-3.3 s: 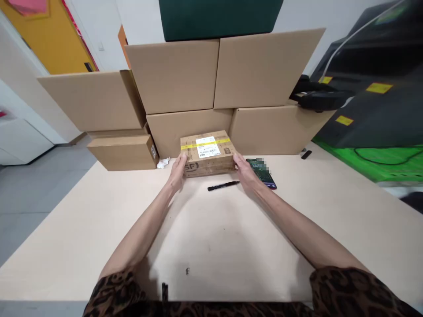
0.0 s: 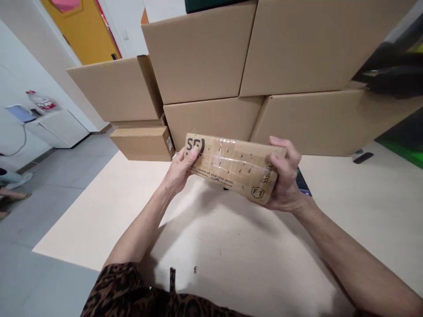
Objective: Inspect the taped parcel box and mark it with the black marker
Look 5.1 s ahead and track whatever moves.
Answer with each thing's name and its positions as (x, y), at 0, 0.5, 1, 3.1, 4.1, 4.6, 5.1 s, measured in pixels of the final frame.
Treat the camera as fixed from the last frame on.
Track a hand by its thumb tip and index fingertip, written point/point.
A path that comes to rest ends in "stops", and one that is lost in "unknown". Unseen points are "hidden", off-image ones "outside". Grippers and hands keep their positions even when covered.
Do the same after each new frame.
small cardboard parcel with yellow tape: (233, 167) (238, 150) (247, 153) (247, 167) (241, 205) (241, 170) (239, 159)
left hand: (196, 148)/(200, 148) (206, 164)/(192, 138) (207, 166)/(202, 135) (221, 211)/(218, 145) (204, 159)/(204, 155) (200, 151)/(207, 139) (229, 182)/(200, 132)
right hand: (239, 195)/(258, 163) (297, 150)/(280, 132) (270, 153)/(275, 134) unknown

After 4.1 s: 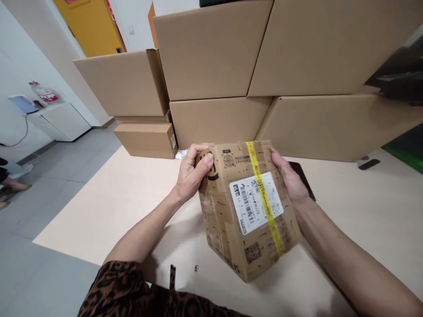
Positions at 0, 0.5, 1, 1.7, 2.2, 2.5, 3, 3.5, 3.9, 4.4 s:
small cardboard parcel with yellow tape: (247, 206) (247, 171) (248, 159) (227, 160) (227, 173) (229, 171) (245, 178) (242, 153) (249, 176) (259, 172)
left hand: (212, 158)/(211, 154) (208, 149)/(213, 138) (236, 182)/(209, 130) (201, 144)/(191, 146) (203, 143)/(201, 144) (193, 139)/(199, 138) (222, 198)/(221, 139) (223, 183)/(209, 127) (223, 195)/(234, 145) (229, 211)/(219, 133)
right hand: (269, 150)/(247, 149) (279, 148)/(256, 148) unknown

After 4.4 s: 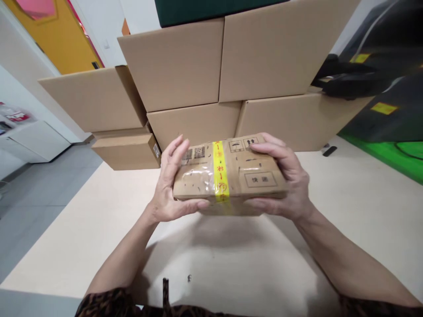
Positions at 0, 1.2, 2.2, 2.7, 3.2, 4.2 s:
small cardboard parcel with yellow tape: (229, 173) (216, 190) (223, 186) (231, 176) (234, 153) (203, 185)
left hand: (208, 215)/(189, 142) (203, 167)/(178, 148) (237, 217)/(227, 170) (217, 185)/(207, 156) (196, 163)/(199, 157) (183, 158)/(173, 148)
right hand: (241, 206)/(249, 149) (224, 183)/(238, 156) (236, 159)/(246, 149) (247, 149)/(258, 147) (250, 148)/(258, 135) (221, 191)/(211, 159)

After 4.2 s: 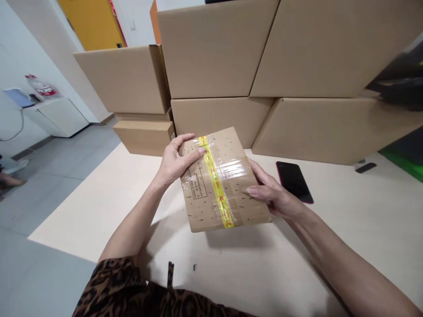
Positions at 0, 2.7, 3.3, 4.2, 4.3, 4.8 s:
small cardboard parcel with yellow tape: (221, 180) (247, 167) (243, 165) (224, 153) (225, 153) (231, 150)
left hand: (205, 150)/(193, 137) (219, 158)/(213, 133) (216, 160)/(198, 129) (234, 198)/(232, 147) (233, 196)/(231, 147) (225, 197)/(213, 141)
right hand: (245, 189)/(232, 155) (300, 149)/(272, 134) (283, 154)/(266, 153) (244, 164)/(227, 161) (246, 163)/(227, 160) (248, 168)/(233, 166)

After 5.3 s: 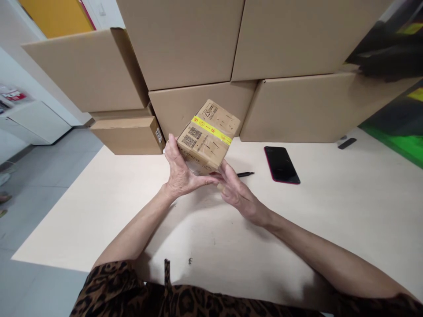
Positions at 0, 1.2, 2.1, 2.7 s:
black marker: (243, 174) (317, 128) (262, 166) (240, 192)
left hand: (218, 185)/(170, 138) (195, 175)/(173, 122) (199, 173)/(176, 124) (199, 173)/(176, 124)
right hand: (216, 189)/(209, 151) (283, 130)/(280, 138) (210, 157)/(223, 163) (244, 192)/(243, 195)

